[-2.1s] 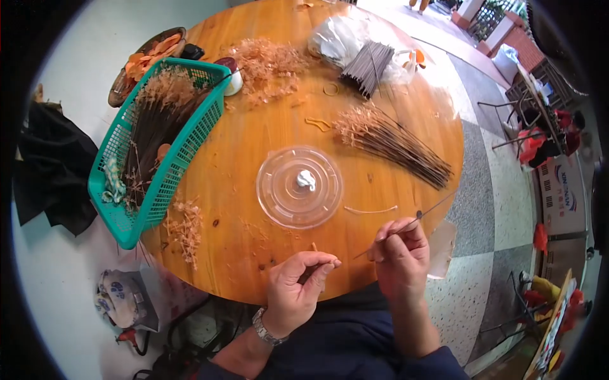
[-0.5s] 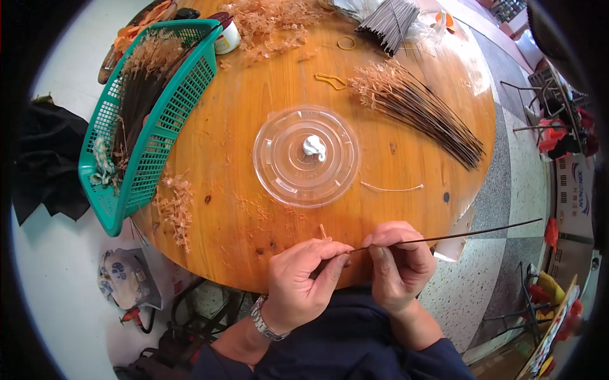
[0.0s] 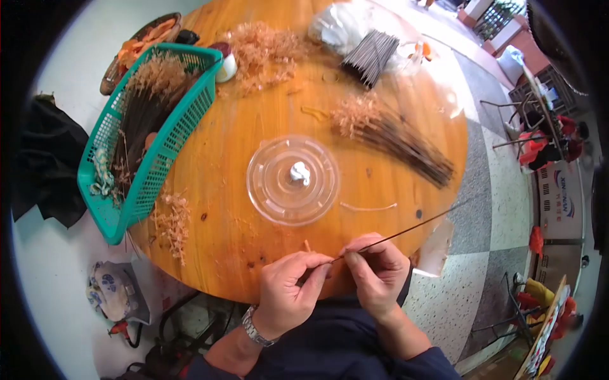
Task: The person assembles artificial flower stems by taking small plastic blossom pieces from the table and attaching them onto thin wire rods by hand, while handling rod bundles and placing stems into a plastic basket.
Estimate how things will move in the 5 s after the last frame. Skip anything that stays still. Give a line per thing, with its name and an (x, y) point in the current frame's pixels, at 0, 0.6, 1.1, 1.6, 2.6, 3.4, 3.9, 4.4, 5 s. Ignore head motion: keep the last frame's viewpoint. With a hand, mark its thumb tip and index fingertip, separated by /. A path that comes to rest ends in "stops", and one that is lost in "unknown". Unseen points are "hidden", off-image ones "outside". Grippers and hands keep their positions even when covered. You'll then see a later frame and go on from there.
thin brown wire rod: (411, 229) (405, 225) (408, 128) hidden hidden hidden hidden hidden hidden
thin brown wire rod: hidden hidden hidden hidden (184, 81) (223, 23) (459, 187) (408, 243) (408, 249)
small peach plastic blossom: (331, 263) (332, 248) (366, 103) hidden hidden hidden hidden hidden hidden
small peach plastic blossom: hidden hidden (302, 263) hidden hidden hidden (325, 275) (330, 264) (328, 267)
left hand: (323, 263)/(327, 260) (318, 268)/(322, 251) (284, 270)/(288, 225) (299, 267)/(316, 238) (299, 274)/(319, 260) (294, 276)/(310, 271) (314, 266)/(323, 246) (322, 269)/(320, 259) (324, 272)/(324, 261)
right hand: (345, 258)/(352, 247) (421, 224)/(415, 221) (421, 138)/(424, 135) (172, 68)/(177, 66) (189, 73)/(197, 71) (246, 25)/(258, 32) (413, 225)/(418, 219) (359, 258)/(372, 249) (346, 264)/(360, 256)

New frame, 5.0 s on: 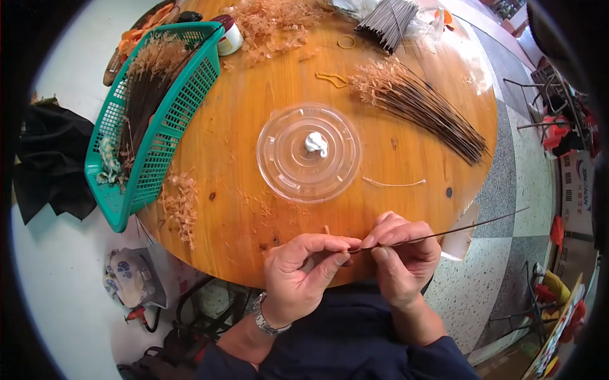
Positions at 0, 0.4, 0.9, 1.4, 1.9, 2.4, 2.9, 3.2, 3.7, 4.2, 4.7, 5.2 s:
thin brown wire rod: (440, 234) (440, 228) (441, 227) (448, 237) (452, 245) (437, 227) (457, 112) (439, 93) hidden hidden hidden hidden
thin brown wire rod: hidden hidden hidden hidden hidden hidden hidden hidden hidden (186, 63) (184, 57) (172, 50)
small peach plastic blossom: (347, 252) (349, 252) (351, 253) (351, 253) (351, 253) (355, 259) (394, 64) (391, 65) hidden hidden hidden hidden
left hand: (342, 257)/(343, 245) (344, 258)/(344, 247) (346, 257)/(345, 249) (346, 254)/(345, 248) (344, 254)/(343, 249) (346, 260)/(346, 257) (324, 258)/(310, 236) (340, 256)/(327, 234) (326, 249)/(326, 230) (324, 259)/(324, 244) (323, 262)/(319, 241) (322, 259)/(313, 226)
right hand: (368, 249)/(385, 240) (369, 244)/(384, 237) (373, 245)/(387, 238) (368, 245)/(376, 242) (358, 247)/(366, 244) (432, 254)/(451, 249) (480, 143)/(479, 140) (455, 101)/(456, 103) (200, 19)/(205, 16) (201, 45)/(209, 45) (206, 33)/(208, 38) (181, 33)/(184, 32)

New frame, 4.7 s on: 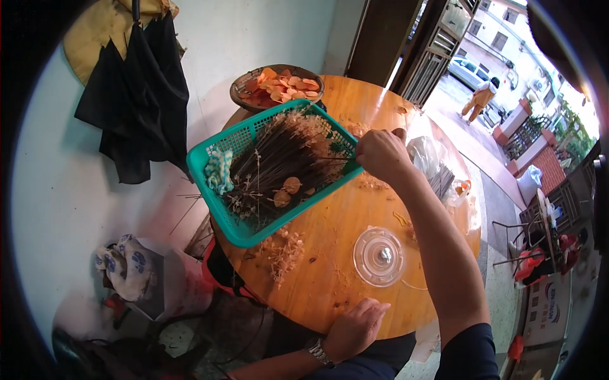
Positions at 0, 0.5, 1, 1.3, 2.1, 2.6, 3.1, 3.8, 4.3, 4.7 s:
thin brown wire rod: (343, 159) (347, 153) (489, 222) (444, 297) (441, 299) (437, 306) stops
left hand: (380, 318)/(385, 304) (381, 315)/(387, 295) (377, 311)/(385, 298) (389, 316)/(394, 307) (394, 309)/(399, 309) (388, 305)/(392, 309) (389, 306)/(392, 309) (391, 305)/(395, 310) stops
right hand: (367, 158)/(364, 160) (361, 150)/(360, 148) (467, 239)/(465, 240) (438, 298)/(440, 294) (422, 305)/(426, 299) (411, 308)/(420, 304) stops

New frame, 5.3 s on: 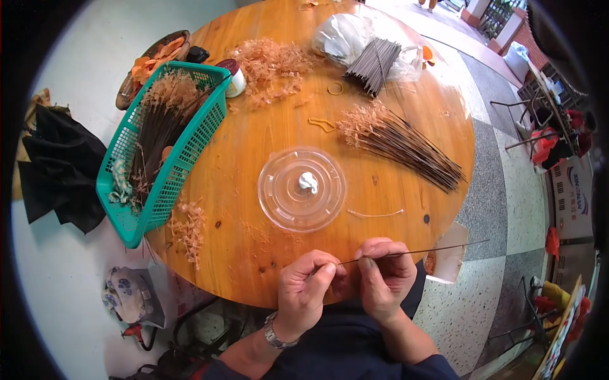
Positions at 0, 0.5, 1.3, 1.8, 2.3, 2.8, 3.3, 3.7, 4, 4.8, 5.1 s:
thin brown wire rod: (415, 252) (416, 262) (416, 249) (414, 248) (415, 249) (419, 250) (418, 254) (403, 246) (398, 262) hidden hidden
left hand: (325, 265)/(339, 270) (329, 265)/(340, 274) (339, 268)/(347, 268) (339, 269)/(348, 269) (334, 271)/(343, 276) (334, 268)/(340, 274) (336, 267)/(341, 272) (334, 272)/(342, 282) (328, 273)/(339, 284) (346, 284)/(348, 279) (343, 288)/(345, 280)
right hand: (361, 260)/(369, 252) (353, 267)/(359, 260) (369, 261)/(382, 250) (369, 260)/(381, 249) (364, 261)/(371, 249) (355, 262)/(359, 254) (353, 262)/(355, 257) (387, 268)/(392, 257) (409, 264)/(398, 253) (251, 73)/(252, 66) (194, 93)/(197, 84)

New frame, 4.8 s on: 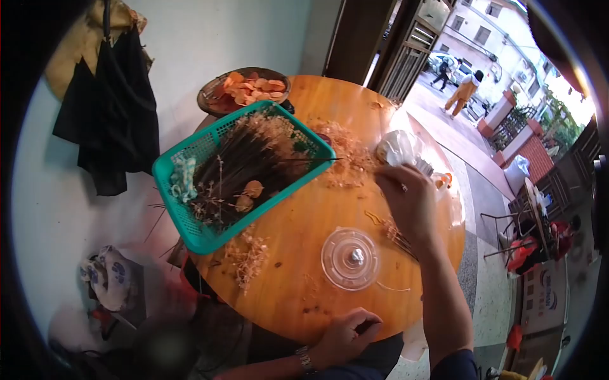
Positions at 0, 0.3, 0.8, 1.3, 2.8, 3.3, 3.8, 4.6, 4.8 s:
thin brown wire rod: hidden (296, 159) (296, 158) (318, 145) (438, 295) (422, 302) (424, 311) stops
small peach plastic blossom: hidden hidden hidden hidden (312, 272) (375, 313) stops
left hand: (378, 326)/(378, 323) (376, 328)/(376, 325) (344, 328)/(340, 324) (278, 256)/(272, 243) (306, 272)/(307, 264) (370, 312)/(370, 308) stops
right hand: (379, 180)/(380, 175) (311, 157)/(313, 150) (317, 154)/(317, 158) (336, 148)/(336, 153) (423, 300)/(421, 295) (399, 310)/(404, 304) (390, 312)/(397, 308) stops

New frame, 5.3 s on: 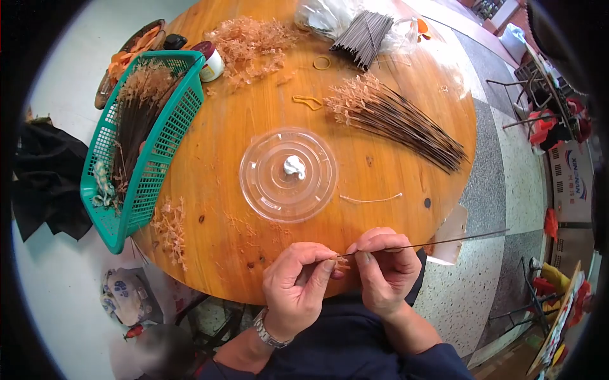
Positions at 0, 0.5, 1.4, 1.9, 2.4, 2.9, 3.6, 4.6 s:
thin brown wire rod: (424, 244) (425, 246) (427, 239) (423, 229) (402, 219) (381, 247) (397, 91) hidden
small peach plastic blossom: (343, 261) (340, 263) (340, 263) (340, 263) (340, 263) (336, 262) (353, 88) hidden
left hand: (330, 260)/(330, 256) (328, 258)/(330, 257) (333, 261)/(334, 262) (331, 260)/(332, 262) (329, 259)/(330, 260) (324, 259)/(324, 251) (341, 264)/(341, 249) (339, 270)/(335, 260)
right hand: (357, 251)/(362, 246) (355, 252)/(359, 247) (355, 252)/(358, 245) (350, 251)/(351, 244) (395, 238)/(388, 229) (391, 255)/(387, 247) (401, 84)/(401, 84) (176, 76)/(178, 74)

